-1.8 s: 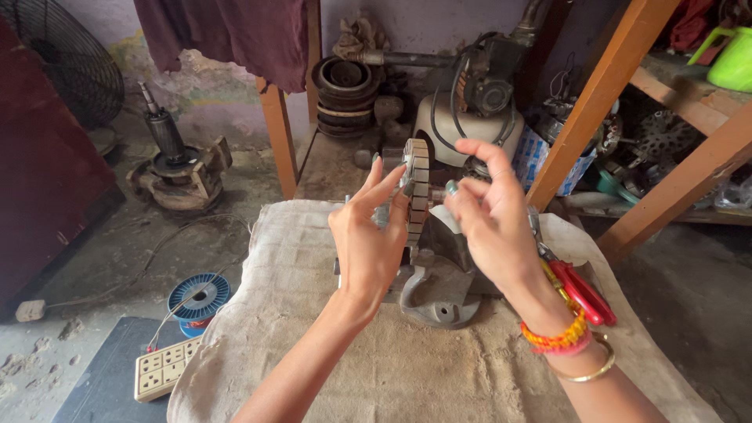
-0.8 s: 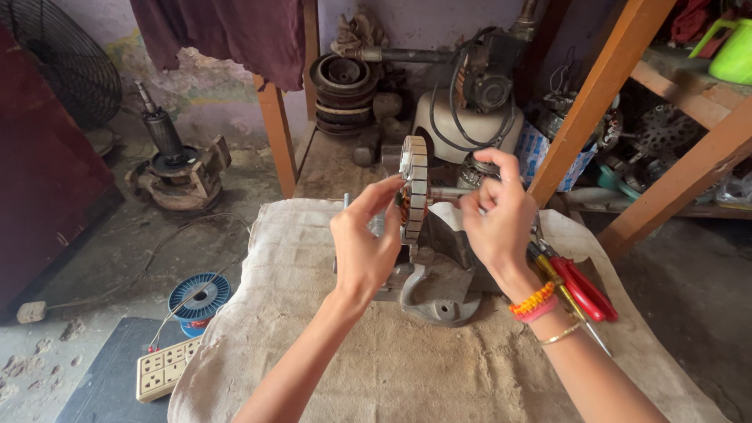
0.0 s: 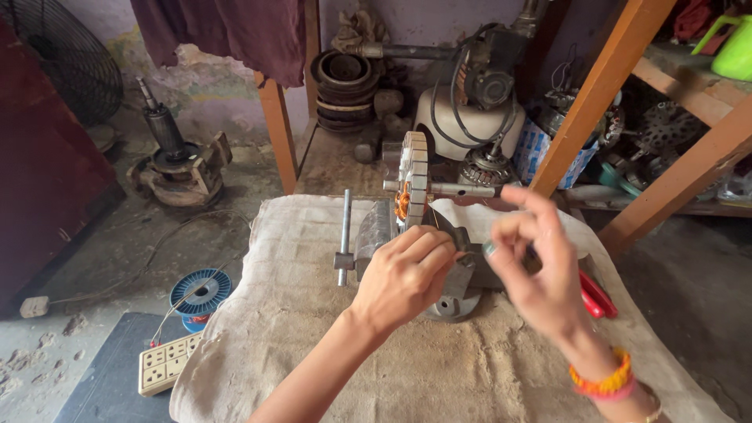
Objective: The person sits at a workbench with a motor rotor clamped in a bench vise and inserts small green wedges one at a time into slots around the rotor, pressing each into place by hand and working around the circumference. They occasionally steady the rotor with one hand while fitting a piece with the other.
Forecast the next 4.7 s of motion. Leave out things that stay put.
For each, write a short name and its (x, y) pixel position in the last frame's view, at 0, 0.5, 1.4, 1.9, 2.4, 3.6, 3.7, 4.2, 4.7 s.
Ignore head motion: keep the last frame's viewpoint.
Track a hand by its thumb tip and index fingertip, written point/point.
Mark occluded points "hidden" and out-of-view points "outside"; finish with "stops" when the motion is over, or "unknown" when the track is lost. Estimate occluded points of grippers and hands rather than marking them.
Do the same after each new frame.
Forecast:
thin copper wire: (442, 222) (410, 224) (383, 189) (448, 181) (458, 219) hidden hidden (434, 233) (422, 260)
left hand: (449, 262)/(451, 249) (389, 211)/(402, 225) (356, 189)/(373, 205) (373, 167)/(380, 175) (396, 195)/(397, 171) (444, 271)/(468, 254) (439, 276)/(456, 252) (426, 281)/(440, 265) (428, 285)/(435, 272)
right hand: (492, 247)/(506, 193) (473, 232)/(442, 174) (457, 193)/(477, 172) (486, 166)/(499, 158) (492, 240)/(491, 229) (483, 285)/(482, 263) (480, 287)/(474, 269) (453, 222)/(429, 199) (426, 247)/(418, 235)

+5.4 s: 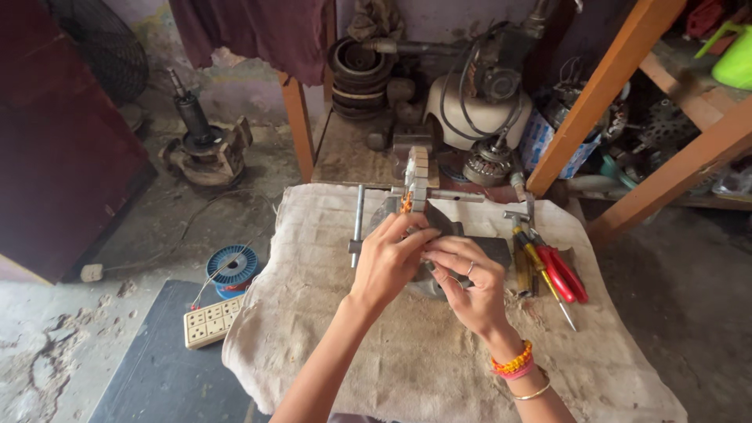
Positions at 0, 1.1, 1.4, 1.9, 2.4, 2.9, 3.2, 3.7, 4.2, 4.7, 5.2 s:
thin copper wire: hidden (425, 234) (428, 239) (419, 242) (421, 244) (420, 242) (418, 241) (421, 241) (420, 223) (384, 211) (413, 204)
left hand: (420, 250)/(433, 228) (413, 248)/(419, 238) (416, 254)/(423, 246) (410, 261)/(416, 252) (411, 254)/(418, 252) (408, 254)/(416, 251) (405, 253)/(415, 250) (410, 257)/(419, 254) (399, 232)/(400, 236) (359, 212)/(362, 215) (403, 205)/(400, 195)
right hand: (435, 265)/(428, 252) (434, 237)/(431, 227) (435, 242)/(430, 226) (430, 245)/(426, 232) (433, 246)/(427, 232) (430, 239)/(426, 228) (428, 236)/(426, 227) (433, 236)/(430, 230) (435, 241)/(434, 227) (442, 226)/(440, 216) (402, 244)/(415, 210)

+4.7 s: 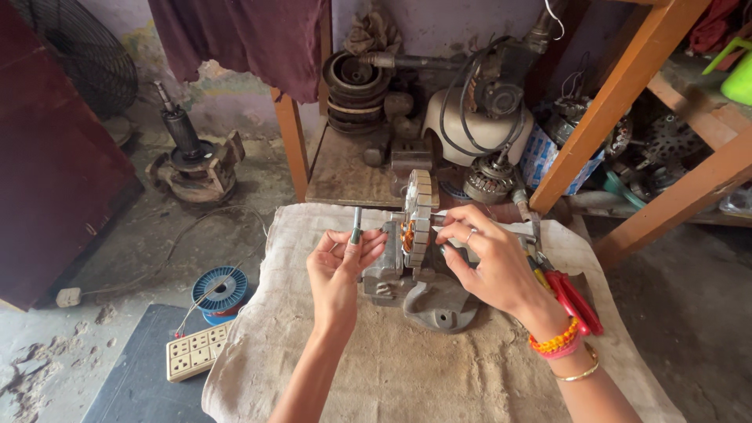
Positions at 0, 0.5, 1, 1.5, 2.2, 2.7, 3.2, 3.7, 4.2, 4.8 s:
thin copper wire: (383, 235) (414, 227) (448, 219) (456, 233) (439, 253) (409, 255) (389, 230) (419, 229) (443, 227) (448, 258)
left hand: (356, 236)/(359, 239) (404, 229)/(401, 218) (397, 226)/(394, 213) (394, 226)/(394, 212) (437, 306)/(454, 284) (404, 263)/(414, 258) (367, 237)/(379, 229) (400, 238)/(403, 222) (394, 227)/(397, 209) (443, 299)/(457, 268)
right hand: (446, 252)/(444, 241) (403, 273)/(416, 236) (473, 216)/(478, 209) (490, 245)/(482, 238) (497, 296)/(486, 261) (467, 264)/(423, 219) (454, 249)/(438, 209) (429, 240)/(437, 207) (462, 228)/(461, 213) (476, 294)/(476, 278)

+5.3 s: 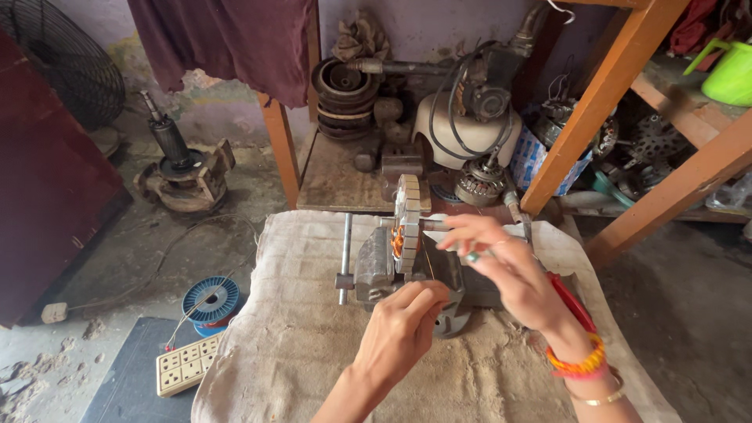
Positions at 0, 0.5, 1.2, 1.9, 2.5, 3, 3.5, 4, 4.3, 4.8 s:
thin copper wire: (429, 263) (390, 245) (380, 233) (423, 220) (436, 230) (432, 239) (427, 250) (408, 250) (396, 251) (385, 234)
left hand: (437, 304)/(441, 298) (368, 258)/(373, 260) (361, 246)/(362, 253) (398, 233)/(399, 220) (389, 230)/(385, 210) (411, 266)/(423, 251) (426, 291)/(438, 276) (421, 295)/(434, 280) (386, 254)/(397, 254) (369, 236)/(379, 238)
right hand: (473, 259)/(446, 227) (460, 274)/(434, 225) (462, 269)/(444, 227) (440, 224)/(456, 213) (454, 244)/(455, 234) (463, 270)/(460, 254) (472, 264)/(474, 211) (453, 268)/(417, 238) (465, 266)/(443, 214) (463, 258)/(445, 205)

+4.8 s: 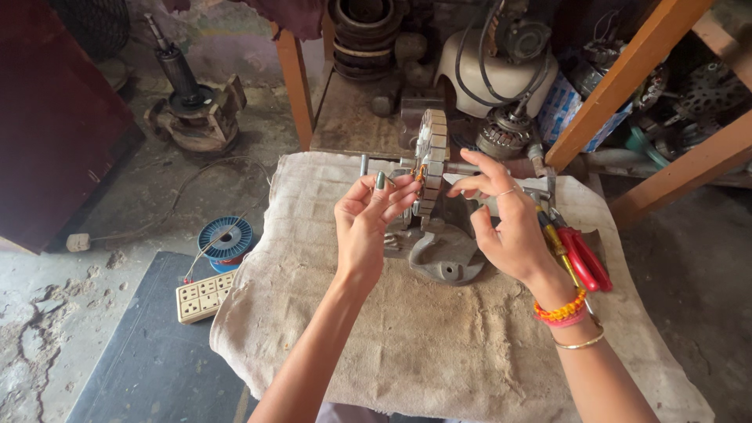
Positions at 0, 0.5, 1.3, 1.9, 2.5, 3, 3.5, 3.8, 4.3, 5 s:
thin copper wire: (402, 180) (400, 168) (430, 164) (451, 158) (454, 217) (436, 209) (435, 229) hidden hidden hidden
left hand: (385, 181)/(395, 184) (381, 167)/(384, 177) (403, 176)/(406, 163) (404, 166)/(411, 145) (437, 229)/(435, 213) (436, 230)/(445, 233) (437, 258)/(443, 254) (395, 237)/(381, 231) (402, 252)/(350, 204) (391, 246)/(363, 228)
right hand: (482, 208)/(468, 151) (479, 206)/(488, 144) (448, 161)/(463, 115) (469, 149)/(476, 121) (471, 229)/(480, 201) (454, 223)/(464, 177) (441, 194)/(435, 181) (454, 208)/(453, 190) (449, 218)/(451, 200) (518, 217)/(507, 202)

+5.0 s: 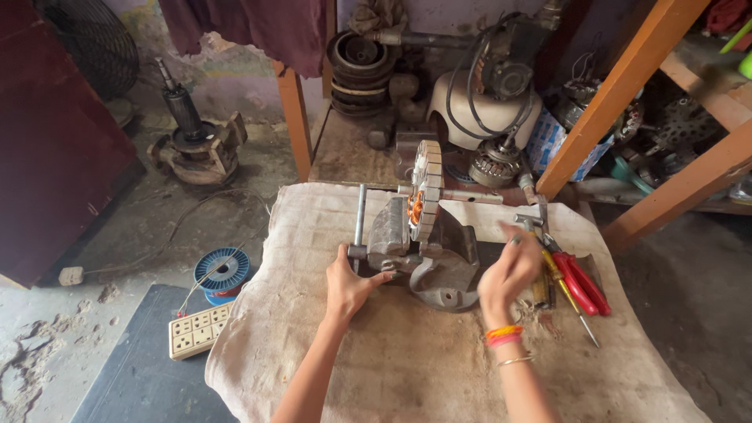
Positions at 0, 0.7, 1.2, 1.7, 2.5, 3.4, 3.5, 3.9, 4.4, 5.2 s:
slotted motor rotor with copper windings and shaft: (425, 192) (428, 192) (424, 186) (429, 189) (423, 188) (424, 179) stops
left hand: (389, 274)/(361, 257) (388, 283)/(358, 255) (380, 273)/(346, 232) (386, 280)/(352, 248) (382, 276)/(347, 244) (379, 267)/(340, 225) (380, 269)/(339, 229) (382, 268)/(348, 235) (378, 267)/(343, 230) (377, 167)/(377, 146)
right hand: (515, 243)/(502, 228) (532, 238)/(518, 238) (527, 246)/(517, 249) (524, 231)/(515, 243) (523, 245)/(519, 252) (524, 239)/(519, 248) (524, 236)/(524, 256) (523, 225)/(516, 238) (522, 237)/(517, 246) (518, 191)/(516, 178)

